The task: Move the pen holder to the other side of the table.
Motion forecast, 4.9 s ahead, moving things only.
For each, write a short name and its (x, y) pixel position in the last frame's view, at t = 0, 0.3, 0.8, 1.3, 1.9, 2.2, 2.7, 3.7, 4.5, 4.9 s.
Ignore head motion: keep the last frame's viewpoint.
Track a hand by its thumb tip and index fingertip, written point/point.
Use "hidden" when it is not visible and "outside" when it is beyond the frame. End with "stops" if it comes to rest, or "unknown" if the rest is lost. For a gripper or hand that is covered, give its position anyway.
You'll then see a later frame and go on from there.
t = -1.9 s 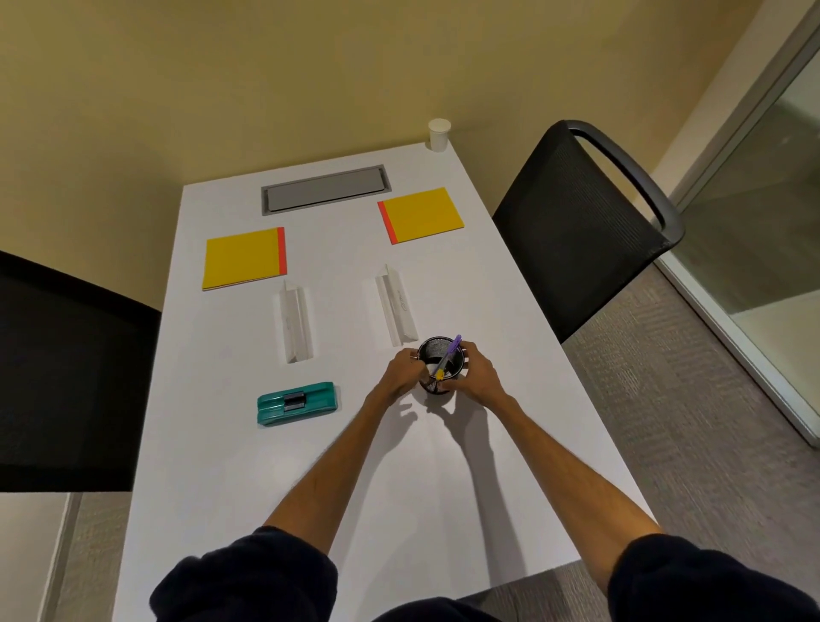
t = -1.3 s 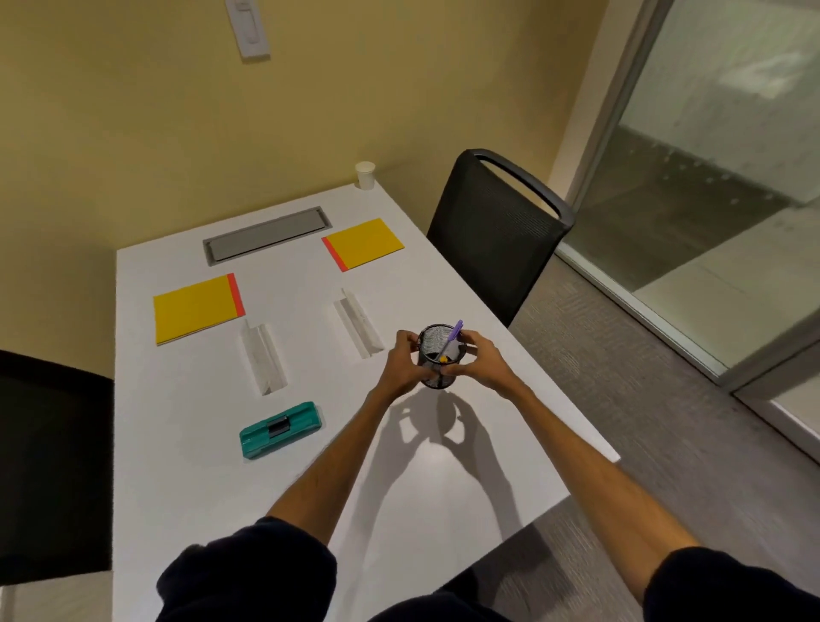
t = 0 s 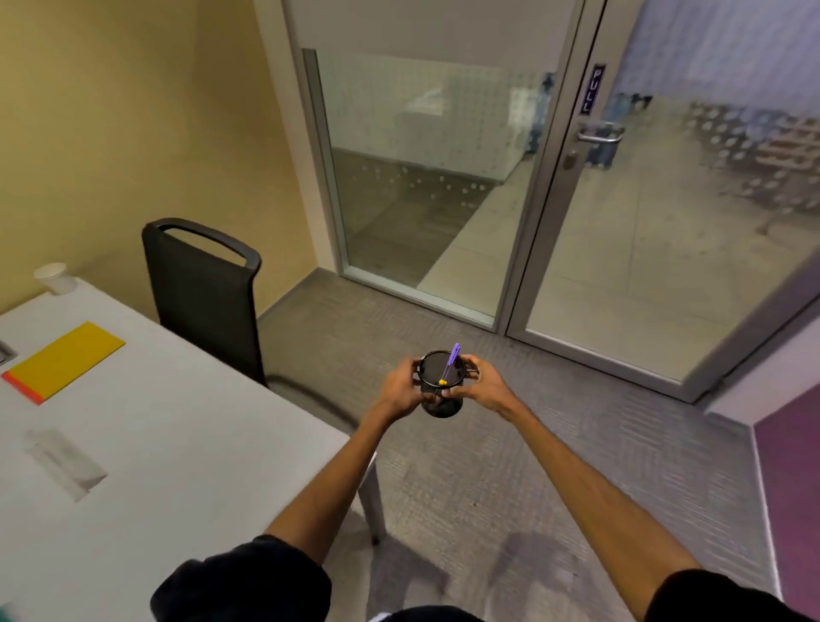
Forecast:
black mesh pen holder: (442, 382) (453, 346) (433, 268) (391, 236) (339, 199) (316, 199) (264, 192) (149, 211) (18, 266) outside
left hand: (437, 405)/(419, 365) (452, 364)/(434, 332) (433, 279)/(416, 261) (393, 244)/(374, 231) (345, 203)/(324, 196) (322, 200)/(301, 195) (268, 193)/(248, 190) (159, 203)/(135, 209) (36, 247)/outside outside
right hand: (444, 400)/(459, 363) (458, 360)/(468, 329) (437, 276)/(443, 256) (396, 241)/(398, 226) (347, 200)/(343, 189) (326, 198)/(318, 190) (272, 190)/(265, 183) (162, 199)/(139, 201) (35, 245)/outside outside

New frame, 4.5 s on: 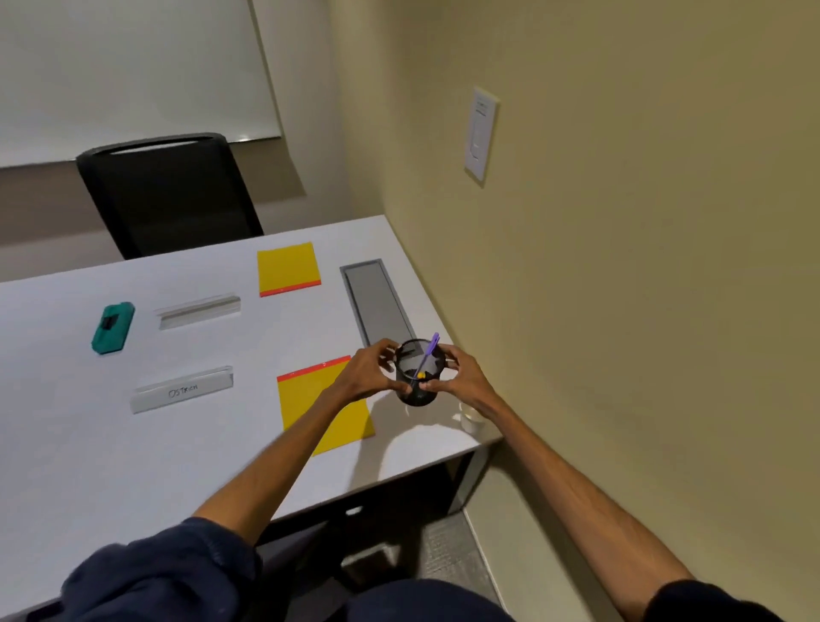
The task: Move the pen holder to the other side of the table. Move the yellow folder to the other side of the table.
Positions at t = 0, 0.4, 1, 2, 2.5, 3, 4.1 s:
black mesh pen holder: (419, 371) (419, 323) (415, 298) stops
yellow folder with red spine: (316, 401) (316, 401) (316, 401) (316, 401) (316, 401) (326, 401) (314, 374)
left hand: (413, 391)/(398, 350) (411, 338)/(401, 303) (405, 298)/(403, 283) (398, 322)/(388, 299) (340, 338)/(330, 327) (303, 409)/(277, 409) (292, 364)/(285, 360)
right hand: (422, 390)/(437, 350) (420, 341)/(432, 307) (411, 305)/(430, 282) (420, 318)/(422, 324) (367, 328)/(365, 332) (340, 378)/(356, 370) (332, 348)/(340, 320)

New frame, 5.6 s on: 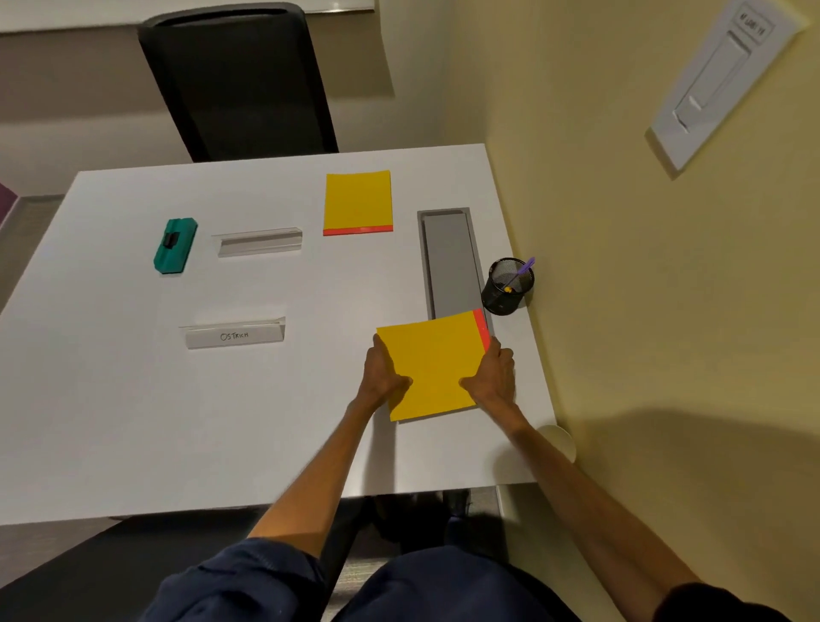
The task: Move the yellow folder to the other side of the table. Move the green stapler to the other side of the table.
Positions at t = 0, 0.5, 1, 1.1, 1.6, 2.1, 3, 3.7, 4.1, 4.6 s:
yellow folder with red spine: (437, 364) (477, 366) (488, 366) stops
left hand: (413, 382)/(387, 343) (460, 382)/(423, 329) (469, 387)/(440, 328) (467, 389)/(445, 331) (464, 390)/(453, 349) (395, 341)/(380, 327) (30, 511)/outside outside outside outside
right hand: (461, 385)/(492, 343) (479, 390)/(519, 353) (490, 387)/(508, 344) (490, 386)/(504, 345) (497, 384)/(505, 345) (431, 326)/(434, 316) (104, 446)/(115, 416) outside outside outside

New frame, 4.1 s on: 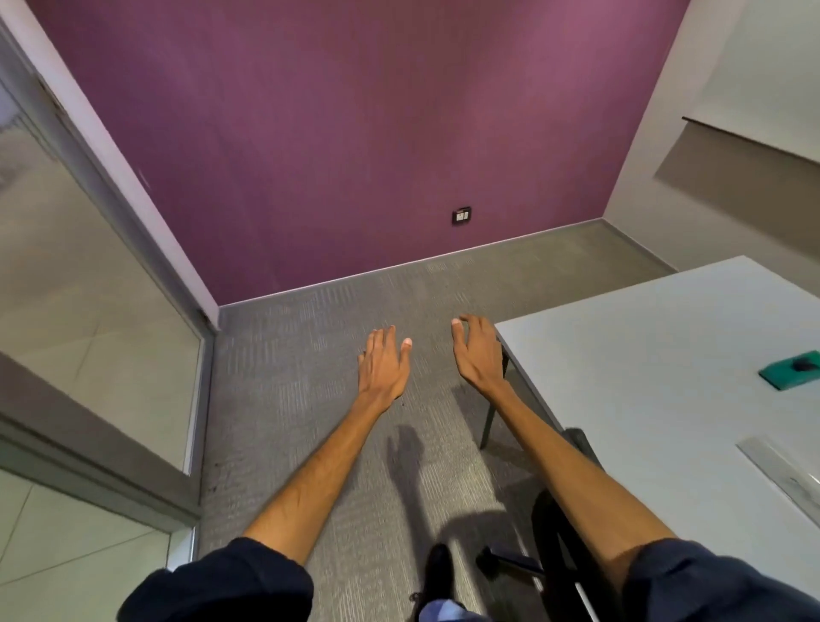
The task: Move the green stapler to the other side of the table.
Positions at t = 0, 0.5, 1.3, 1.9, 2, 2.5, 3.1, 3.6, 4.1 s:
left hand: (405, 342)/(389, 328) (427, 266)/(413, 258) (466, 196)/(464, 192) (537, 168)/(536, 166) (556, 160)/(555, 158) (632, 161)/(634, 162) (728, 170)/(734, 175) (781, 221)/(793, 228) outside
right hand: (457, 323)/(462, 320) (469, 258)/(477, 253) (493, 192)/(505, 195) (560, 169)/(571, 175) (578, 162)/(588, 168) (659, 167)/(671, 177) (749, 186)/(762, 202) (794, 239)/(802, 261) outside

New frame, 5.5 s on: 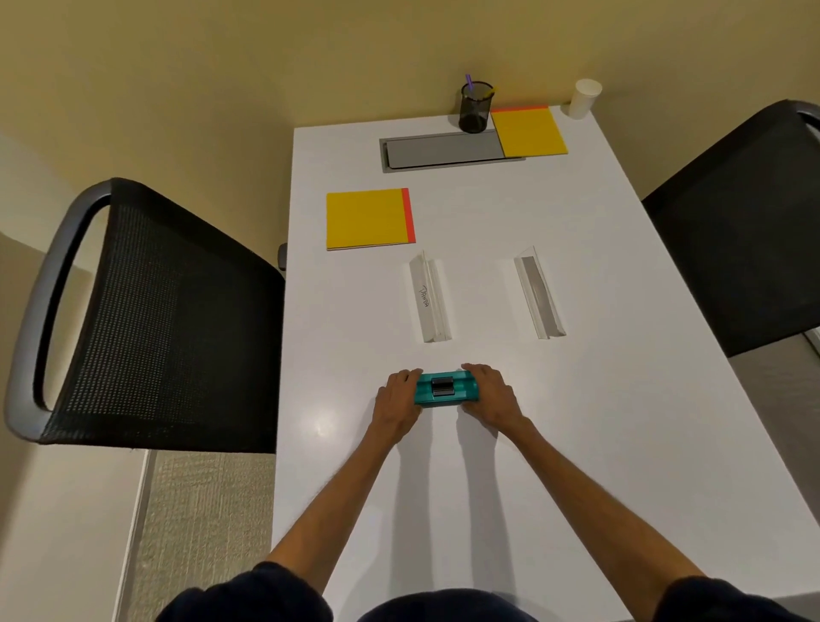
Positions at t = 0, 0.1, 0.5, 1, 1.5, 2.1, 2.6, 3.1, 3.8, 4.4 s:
green stapler: (445, 387) (445, 387) (434, 392) (378, 446) (242, 561) outside outside outside outside (81, 170)
left hand: (422, 401)/(420, 368) (421, 401)/(420, 369) (408, 412)/(407, 376) (355, 481)/(342, 443) outside/(193, 581) outside outside outside outside (48, 178)/(51, 153)
right hand: (462, 403)/(467, 366) (463, 402)/(467, 367) (454, 412)/(454, 374) (406, 459)/(393, 419) (264, 575)/(249, 514) outside outside outside outside/(5, 236) (86, 179)/(94, 154)

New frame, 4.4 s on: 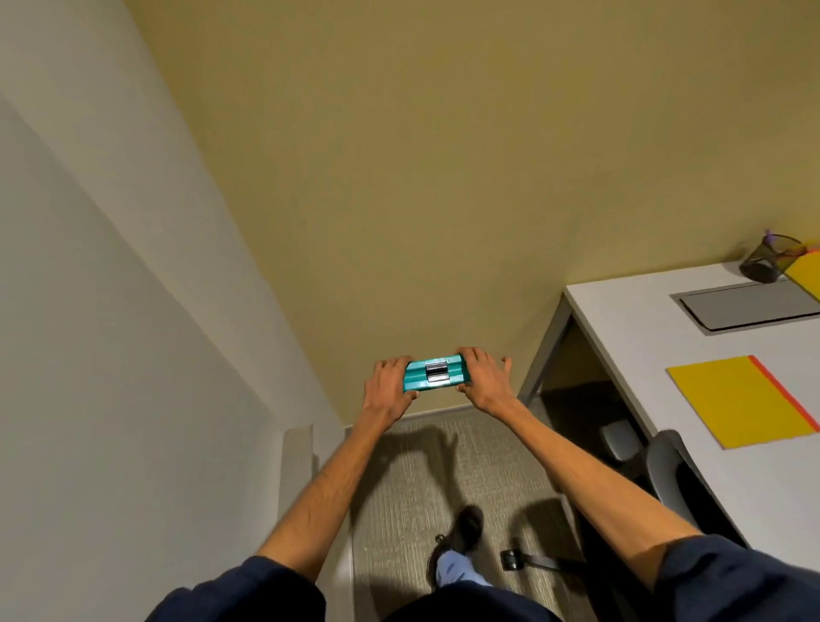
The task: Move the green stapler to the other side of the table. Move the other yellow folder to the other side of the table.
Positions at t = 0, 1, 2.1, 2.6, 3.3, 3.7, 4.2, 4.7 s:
green stapler: (436, 372) (592, 260) (702, 262) (713, 265) stops
left hand: (417, 391)/(412, 358) (572, 278)/(572, 254) (680, 278)/(676, 261) (700, 281)/(690, 264) (702, 284)/(690, 267) (693, 284)/(685, 260) (686, 277)/(692, 260) (721, 309)/(730, 306)
right hand: (459, 388)/(459, 355) (605, 264)/(625, 251) (715, 257)/(735, 253) (727, 261)/(747, 258) (723, 267)/(743, 266) (728, 266)/(752, 261) (731, 280)/(749, 282) (758, 331)/(785, 343)

